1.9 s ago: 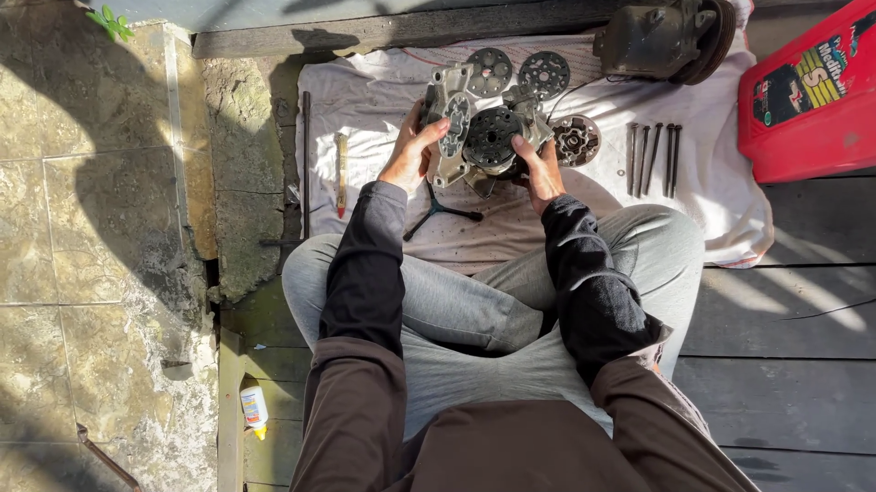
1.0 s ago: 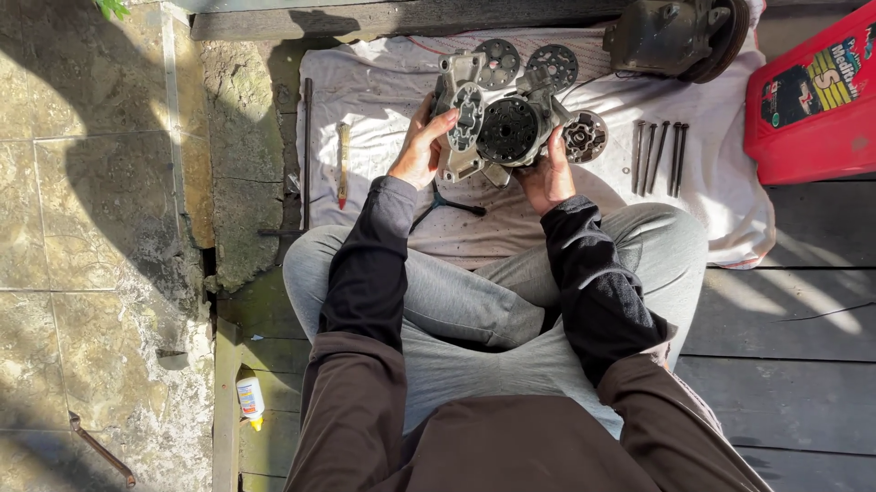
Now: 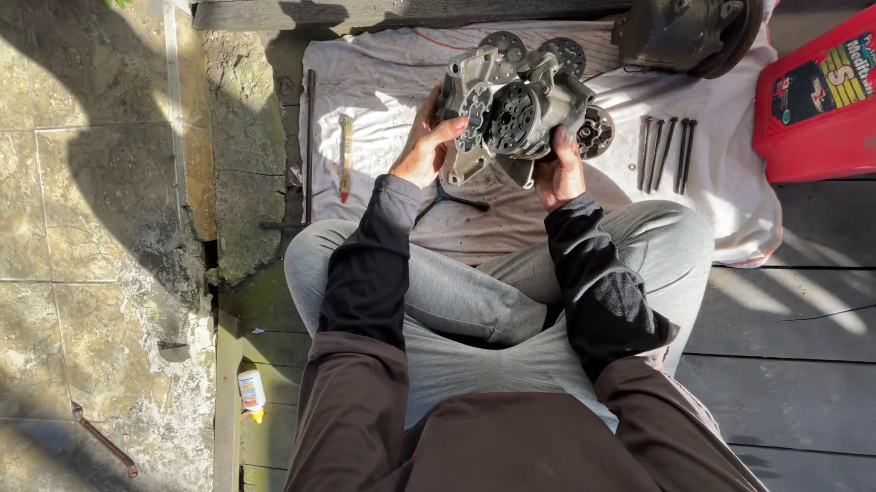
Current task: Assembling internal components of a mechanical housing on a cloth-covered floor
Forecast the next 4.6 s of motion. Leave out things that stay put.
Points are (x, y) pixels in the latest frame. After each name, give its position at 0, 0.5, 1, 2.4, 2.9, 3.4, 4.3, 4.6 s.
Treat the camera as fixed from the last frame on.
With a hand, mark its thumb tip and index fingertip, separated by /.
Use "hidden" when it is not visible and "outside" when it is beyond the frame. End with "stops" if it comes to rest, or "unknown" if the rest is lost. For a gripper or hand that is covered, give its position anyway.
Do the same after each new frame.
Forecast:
left hand: (464, 127)/(468, 92) (465, 127)/(463, 84) (478, 149)/(479, 101) (495, 166)/(488, 91) (489, 152)/(488, 92) (486, 151)/(483, 100) (497, 157)/(483, 95) (492, 159)/(479, 97)
right hand: (560, 132)/(547, 121) (567, 132)/(538, 110) (550, 143)/(574, 106) (534, 147)/(568, 102) stops

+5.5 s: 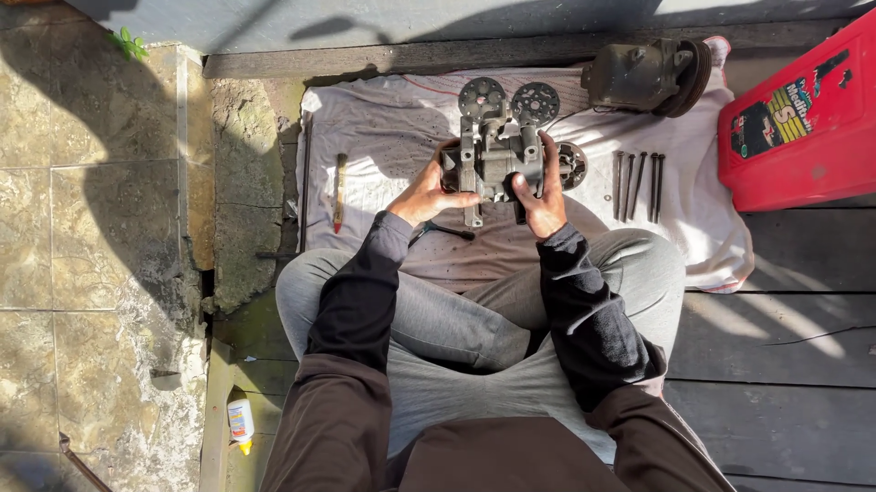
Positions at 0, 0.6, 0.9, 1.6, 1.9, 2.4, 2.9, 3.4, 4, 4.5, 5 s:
cast metal housing end cover: (461, 165) (448, 164) (453, 169) (461, 172) (461, 175) (447, 180) (445, 188) stops
metal cylinder block housing: (509, 167) (494, 167) (495, 164) (513, 169) (506, 173) (480, 180) (481, 175) (483, 172) (478, 174) stops
left hand: (482, 200)/(469, 139) (471, 213)/(451, 142) (478, 213)/(461, 150) (477, 210)/(471, 170) (461, 209)/(470, 172) (454, 193)/(462, 185) (455, 159)/(463, 157) (456, 149)/(456, 149) (456, 150)/(452, 151) (457, 150)/(436, 154) (450, 153)/(427, 159)
right hand: (512, 176)/(541, 129) (500, 173)/(519, 128) (498, 175)/(529, 125) (484, 196)/(576, 132) (482, 196)/(551, 132) (459, 206)/(510, 136) (488, 203)/(517, 141) (493, 185)/(543, 135) (490, 190)/(534, 142) (510, 173)/(535, 137) (524, 170)/(542, 140)

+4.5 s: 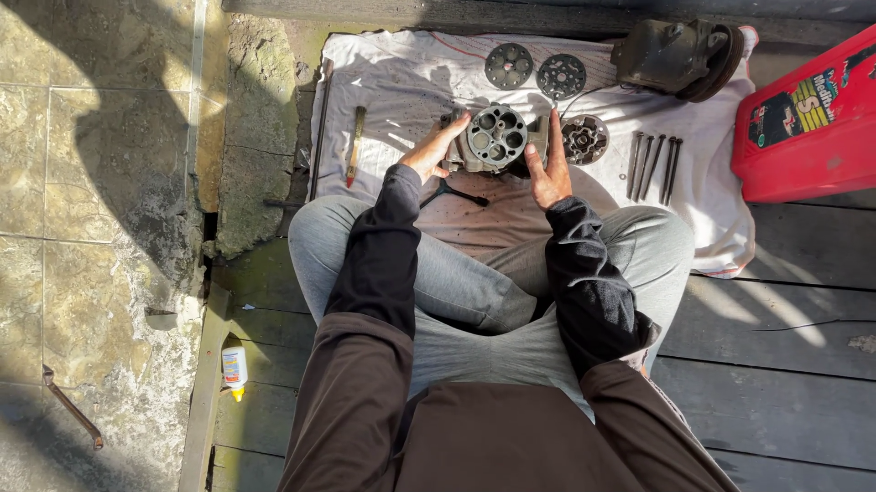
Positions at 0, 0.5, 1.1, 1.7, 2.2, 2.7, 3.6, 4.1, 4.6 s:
round perforated steel valve plate: (508, 66) (508, 66) (508, 66) (508, 66) (508, 66) (508, 66) (508, 70) (537, 40) (521, 111)
left hand: (476, 112)/(449, 119) (468, 115)/(439, 123) (436, 99)/(420, 97) (422, 72)/(420, 71) (412, 68)/(413, 63) (414, 64)/(415, 60) (414, 65)/(416, 60) (468, 83)/(475, 65) (493, 113)/(491, 98)
right hand: (527, 142)/(555, 108) (542, 140)/(562, 111) (627, 118)/(626, 120) (569, 115)/(576, 97) (540, 103)/(543, 69) (532, 113)/(537, 66) (532, 81)/(528, 64) (571, 61)/(576, 40) (531, 136)/(553, 84)

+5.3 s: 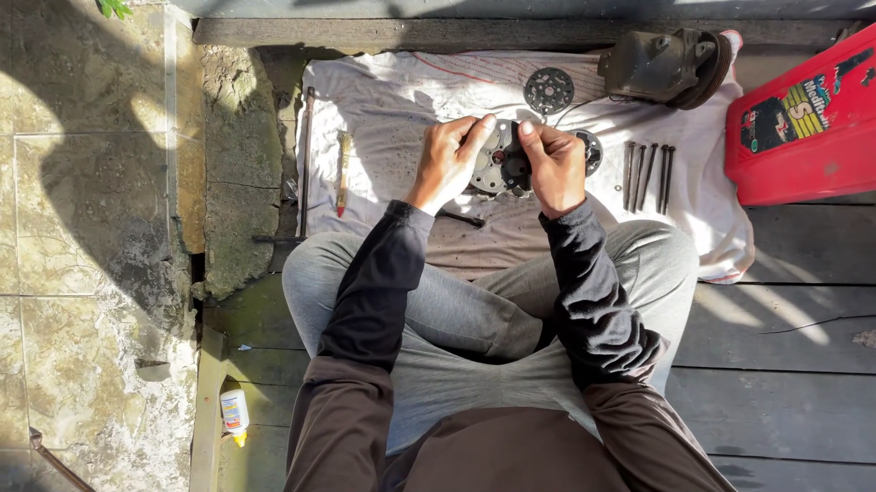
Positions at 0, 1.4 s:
round perforated steel valve plate: (501, 157) (495, 138)
left hand: (490, 120)/(482, 152) (482, 125)/(479, 112)
right hand: (523, 126)/(512, 143) (518, 123)/(518, 121)

